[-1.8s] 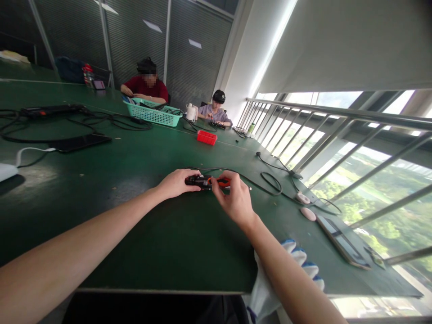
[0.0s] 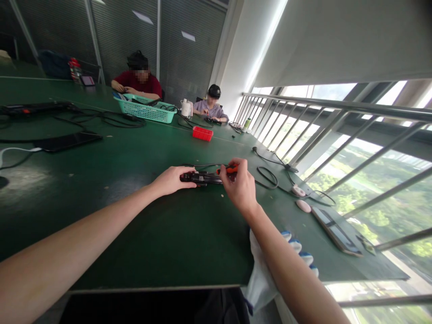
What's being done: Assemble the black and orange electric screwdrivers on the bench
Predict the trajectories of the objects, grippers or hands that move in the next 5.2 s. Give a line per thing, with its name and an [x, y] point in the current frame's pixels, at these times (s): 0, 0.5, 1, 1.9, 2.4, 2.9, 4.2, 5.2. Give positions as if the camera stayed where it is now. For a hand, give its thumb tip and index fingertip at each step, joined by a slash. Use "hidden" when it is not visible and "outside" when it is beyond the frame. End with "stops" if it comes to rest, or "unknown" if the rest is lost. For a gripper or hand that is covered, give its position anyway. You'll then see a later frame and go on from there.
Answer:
black corded electric screwdriver: [208, 180] [207, 180] [207, 179] [220, 179] [253, 180] [251, 180] [247, 180] [247, 181]
orange-handled manual screwdriver: [229, 170] [228, 171] [226, 170] [227, 178] [258, 177] [257, 178] [257, 156] [254, 179]
right hand: [223, 169]/[229, 166] [222, 169]/[227, 166] [219, 174]/[221, 165] [221, 186]/[218, 174] [248, 184]/[253, 178] [246, 185]/[250, 178] [251, 159]/[257, 154] [244, 183]/[249, 181]

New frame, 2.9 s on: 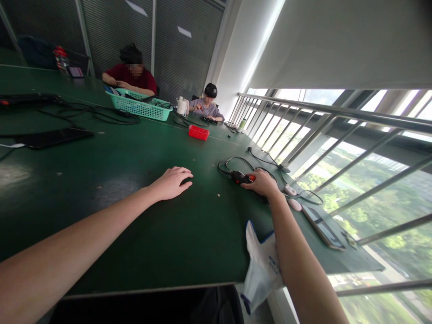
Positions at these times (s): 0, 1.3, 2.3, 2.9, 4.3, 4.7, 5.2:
black corded electric screwdriver: [247, 180] [243, 180] [243, 181] [257, 193] [249, 186] [243, 185] [242, 184]
orange-handled manual screwdriver: [252, 178] [253, 157] [250, 179] [218, 182] [251, 174] [246, 175] [245, 173]
black screwdriver housing cover: hidden hidden [242, 178] [211, 179] [225, 187] stops
left hand: [192, 183]/[193, 178] [192, 183]/[193, 178] [192, 183]/[193, 178] [195, 193]/[199, 171] [191, 185]/[191, 184] [186, 194]/[189, 173] [188, 184]/[187, 169]
right hand: [242, 185]/[246, 178] [247, 159]/[253, 155] [240, 183]/[245, 181] [207, 182]/[206, 180] [244, 176]/[249, 179] [243, 179]/[247, 180] [239, 175]/[243, 176]

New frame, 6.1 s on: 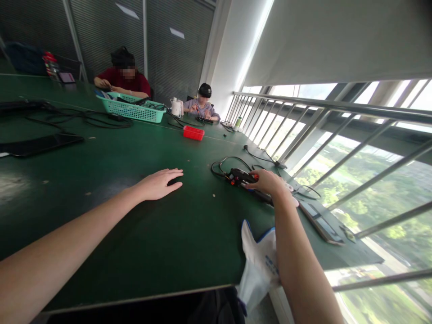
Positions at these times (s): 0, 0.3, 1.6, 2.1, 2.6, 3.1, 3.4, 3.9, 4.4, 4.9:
black corded electric screwdriver: [259, 193] [249, 185] [195, 178] [197, 179] [197, 179] [199, 178] [198, 178] [200, 179] [193, 180] [199, 179]
orange-handled manual screwdriver: [255, 176] [251, 178] [207, 183] [232, 187] [220, 181] [238, 185] [213, 183] [195, 193] [204, 186] [193, 195]
right hand: [246, 185]/[249, 175] [242, 185]/[249, 182] [203, 182]/[198, 179] [201, 189]/[197, 188] [214, 182]/[214, 181] [205, 182]/[211, 179] [203, 187]/[206, 184] [187, 195]/[184, 192] [197, 189]/[196, 188] [186, 198]/[184, 198]

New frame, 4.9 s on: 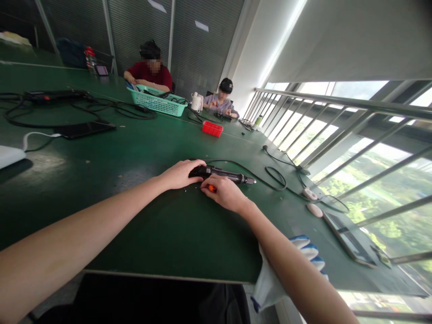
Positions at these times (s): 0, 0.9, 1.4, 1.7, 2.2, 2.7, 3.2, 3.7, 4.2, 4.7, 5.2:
black corded electric screwdriver: [219, 174] [214, 172] [208, 171] [220, 174] [206, 173] [214, 176] [214, 177] [221, 175] [242, 179] [242, 179] [217, 176]
orange-handled manual screwdriver: [212, 188] [225, 174] [247, 187] [205, 190] [216, 181] [230, 171] [226, 171] [207, 188] [219, 176] [249, 165] [234, 171]
left hand: [203, 180]/[206, 167] [206, 178]/[206, 164] [208, 177]/[206, 167] [203, 177]/[206, 168] [205, 181]/[208, 169] [206, 181]/[211, 169] [206, 181]/[212, 168] [202, 181]/[207, 169] [210, 172]/[209, 170] [201, 172]/[200, 171] [200, 173]/[199, 174]
right hand: [205, 191]/[202, 190] [219, 173]/[218, 172] [213, 173]/[213, 174] [198, 188]/[193, 185] [209, 183]/[207, 182] [222, 171]/[220, 167] [218, 169]/[217, 170] [202, 190]/[203, 188] [211, 171]/[210, 172] [241, 167]/[243, 158] [223, 173]/[232, 167]

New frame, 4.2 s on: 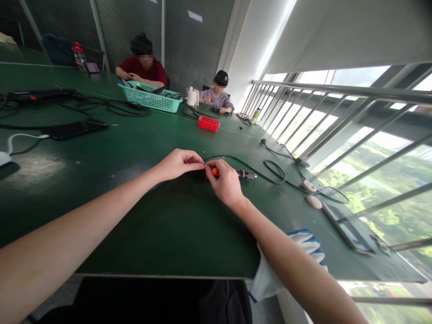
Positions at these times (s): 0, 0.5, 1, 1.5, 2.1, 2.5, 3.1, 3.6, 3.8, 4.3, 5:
black corded electric screwdriver: [239, 174] [239, 174] [213, 172] [210, 173] [215, 172] [216, 171] [216, 171] [216, 172] [212, 172] [206, 172] [208, 172]
orange-handled manual screwdriver: [215, 172] [244, 159] [230, 166] [225, 166] [237, 163] [240, 160] [241, 162] [237, 160] [228, 162] [219, 167] [223, 163]
left hand: [206, 168]/[205, 166] [197, 168]/[196, 168] [196, 170]/[195, 170] [195, 174]/[195, 170] [201, 176]/[199, 168] [202, 175]/[203, 166] stops
right hand: [207, 168]/[206, 168] [236, 162]/[238, 153] [218, 169]/[227, 162] [214, 168]/[220, 161] [229, 161]/[235, 157] [232, 159]/[238, 156] [232, 163]/[237, 159] [228, 164]/[233, 156] [220, 165]/[225, 158] [212, 167]/[213, 164] [218, 165]/[223, 158]

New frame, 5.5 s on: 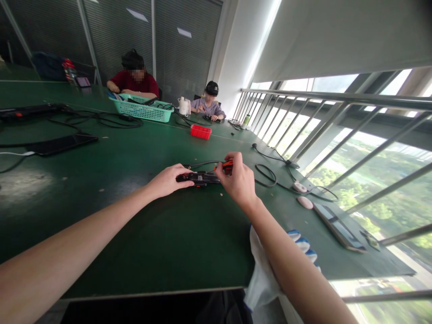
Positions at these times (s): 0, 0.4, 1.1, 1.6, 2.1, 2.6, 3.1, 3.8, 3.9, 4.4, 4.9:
black corded electric screwdriver: [207, 179] [206, 179] [196, 179] [204, 179] [206, 179] [207, 179] [207, 179] [200, 180] [199, 180] [205, 180] [206, 179]
orange-handled manual screwdriver: [227, 165] [224, 168] [208, 171] [221, 169] [225, 170] [229, 168] [226, 167] [212, 176] [211, 177] [221, 169] [224, 170]
right hand: [221, 166]/[225, 160] [215, 168]/[221, 162] [204, 177]/[205, 166] [212, 170]/[218, 165] [217, 170]/[221, 165] [222, 165]/[228, 161] [220, 166]/[224, 156] [204, 176]/[209, 170] [203, 177]/[208, 169] [214, 174]/[218, 166] [218, 172]/[221, 165]

